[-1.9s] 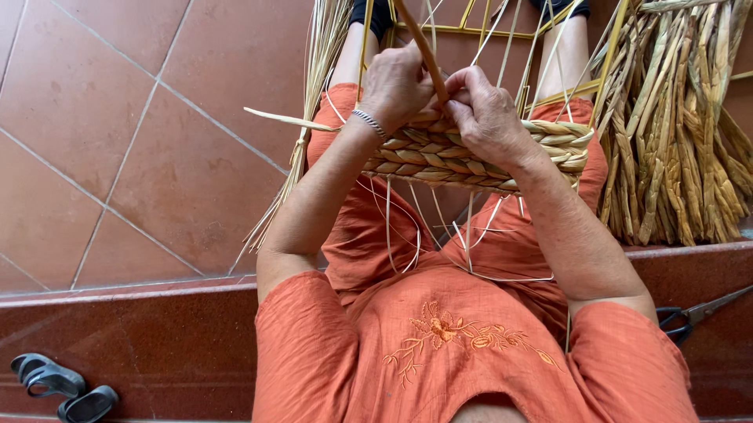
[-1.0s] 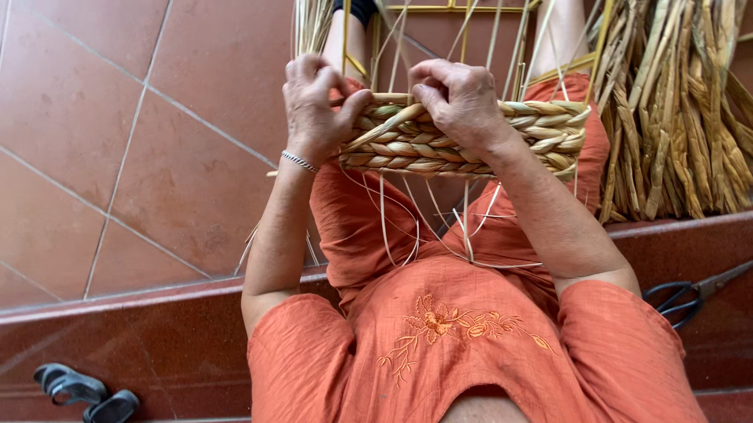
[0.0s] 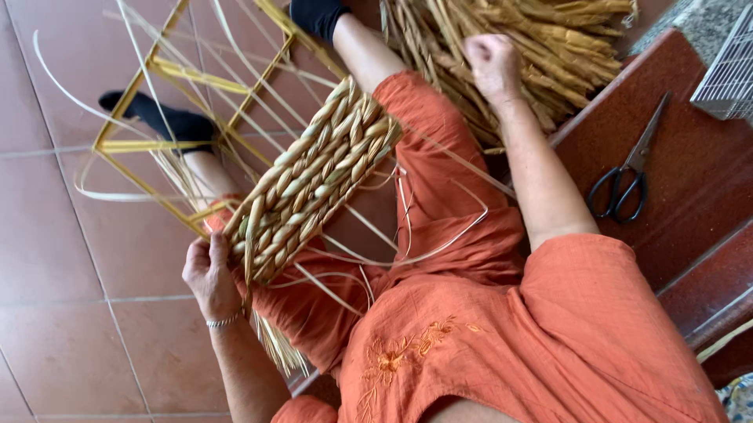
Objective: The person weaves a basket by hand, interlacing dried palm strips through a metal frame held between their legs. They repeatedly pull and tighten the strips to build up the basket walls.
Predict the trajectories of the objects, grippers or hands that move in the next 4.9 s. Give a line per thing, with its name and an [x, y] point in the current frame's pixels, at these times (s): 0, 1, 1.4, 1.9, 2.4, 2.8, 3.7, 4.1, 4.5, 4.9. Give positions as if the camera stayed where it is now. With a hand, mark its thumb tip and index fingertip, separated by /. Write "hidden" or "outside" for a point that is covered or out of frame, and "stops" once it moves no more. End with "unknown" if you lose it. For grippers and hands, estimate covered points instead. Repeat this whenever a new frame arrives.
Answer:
woven basket on yellow metal frame: [288, 159] [287, 158] [289, 171] [289, 171] [311, 151] [291, 171] [298, 168] [306, 162] [305, 164] [302, 166]
long golden dried palm strip: hidden [494, 98] [465, 118] [149, 282] [33, 417] [254, 259] [231, 287] [231, 267] [245, 255] [246, 278]
narrow dried palm strip: hidden [513, 64] [484, 151] [551, 75] [464, 149] stops
left hand: [215, 235]/[222, 237] [216, 231]/[212, 229] [396, 212]/[381, 181] [61, 359]/[66, 329] [98, 318]/[93, 316] [223, 220]/[217, 222] [245, 259]/[225, 238] [226, 212]/[214, 201] [197, 231]/[218, 227] [203, 256]/[182, 257]
right hand: [470, 44]/[466, 46] [495, 90]/[497, 80] [479, 104]/[471, 99] [525, 95]/[522, 81] [273, 162]/[262, 157] [248, 209]/[243, 205] [231, 205]/[205, 203] [236, 212]/[226, 212] [229, 206]/[226, 209] [233, 224]/[231, 221]

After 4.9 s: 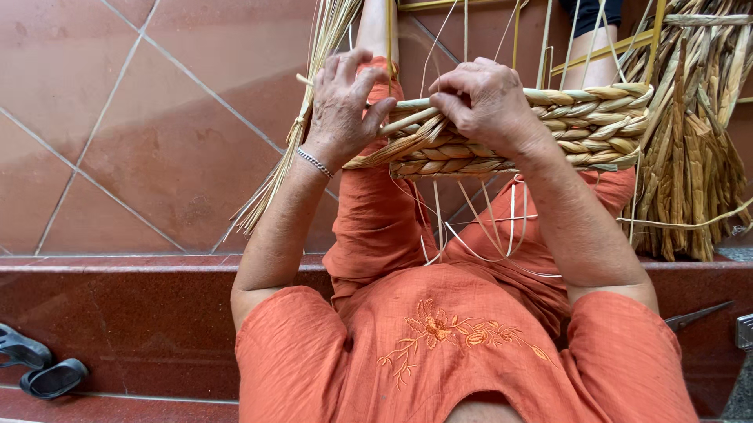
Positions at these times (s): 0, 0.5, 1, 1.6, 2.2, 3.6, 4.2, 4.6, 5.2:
woven basket on yellow metal frame: [518, 112] [524, 109] [522, 109] [523, 110] [526, 109] [532, 103] [517, 99] [514, 92] [524, 92]
long golden dried palm strip: [394, 148] [416, 137] [375, 30] [356, 44] [367, 148] [393, 134] [386, 126] [380, 122] [380, 134]
tied bundle of thin pale reeds: [300, 121] [300, 121] [300, 121] [300, 121] [300, 121] [300, 121] [300, 121] [300, 121] [297, 140]
left hand: [394, 97]/[380, 80] [399, 165]/[390, 136] [407, 86]/[404, 77] [369, 71]/[385, 77] [389, 90]/[376, 59] [394, 82]/[409, 74] [359, 81]/[354, 62] [298, 65]/[292, 49] [303, 137]/[282, 130]
right hand: [439, 98]/[438, 95] [435, 82]/[428, 81] [437, 94]/[434, 85] [438, 85]/[434, 81] [425, 87]/[429, 89] [405, 83]/[409, 81] [402, 88]/[395, 69] [394, 86]/[387, 73] [376, 64]/[371, 57]

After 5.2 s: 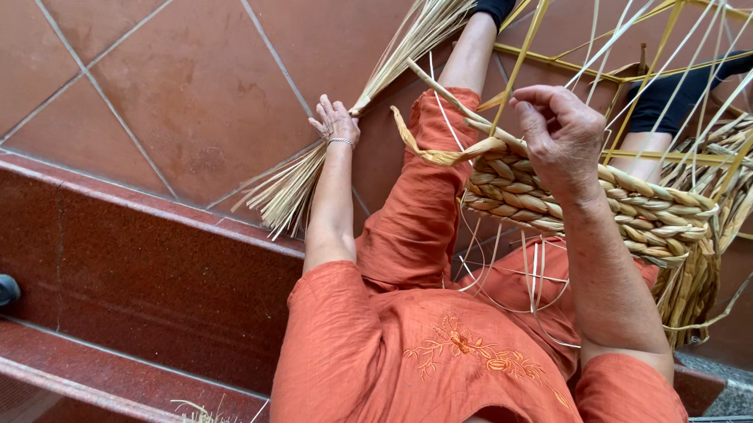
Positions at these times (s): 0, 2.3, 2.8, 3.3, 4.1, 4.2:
long golden dried palm strip: [441, 155] [441, 155] [441, 155] [441, 155] [553, 62] [563, 66]
thin pale reed strip: hidden [416, 21] [480, 49] [451, 66] [394, 135] [418, 139]
tied bundle of thin pale reeds: [351, 114] [340, 68] [332, 79] stops
left hand: [357, 114]/[340, 98] [348, 50]/[346, 17] [399, 23]/[419, 11] [404, 35]/[414, 16] [401, 92]/[407, 77] [423, 103]/[432, 91]

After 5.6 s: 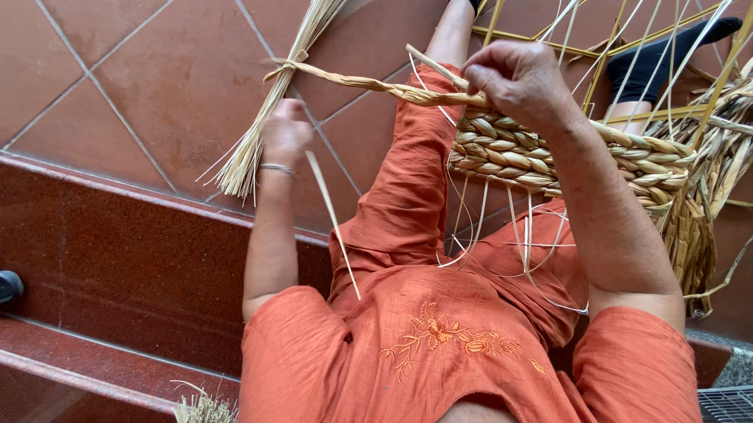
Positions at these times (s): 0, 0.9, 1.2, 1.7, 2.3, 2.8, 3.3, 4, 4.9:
long golden dried palm strip: [376, 86] [487, 105] [487, 105] [487, 105] [487, 105] [487, 105] [487, 105] [487, 105] hidden
thin pale reed strip: [312, 159] [368, 74] [389, 91] [446, 94] [449, 108] [448, 121] [457, 119] [496, 103] [529, 88]
left hand: [298, 117]/[300, 96] [290, 82]/[280, 78] [311, 92]/[302, 86] [502, 83]/[505, 61] [519, 92]/[525, 79] [523, 96]/[523, 83] [524, 96]/[534, 74] [526, 105]/[532, 98] [502, 80]/[515, 43]
right hand: [471, 72]/[466, 73] [564, 44]/[566, 42] [585, 35]/[592, 31] [538, 71]/[539, 65] [547, 86]/[538, 85] [550, 85]/[538, 90] [550, 84]/[539, 86] [543, 97]/[535, 97] [556, 93]/[552, 94]

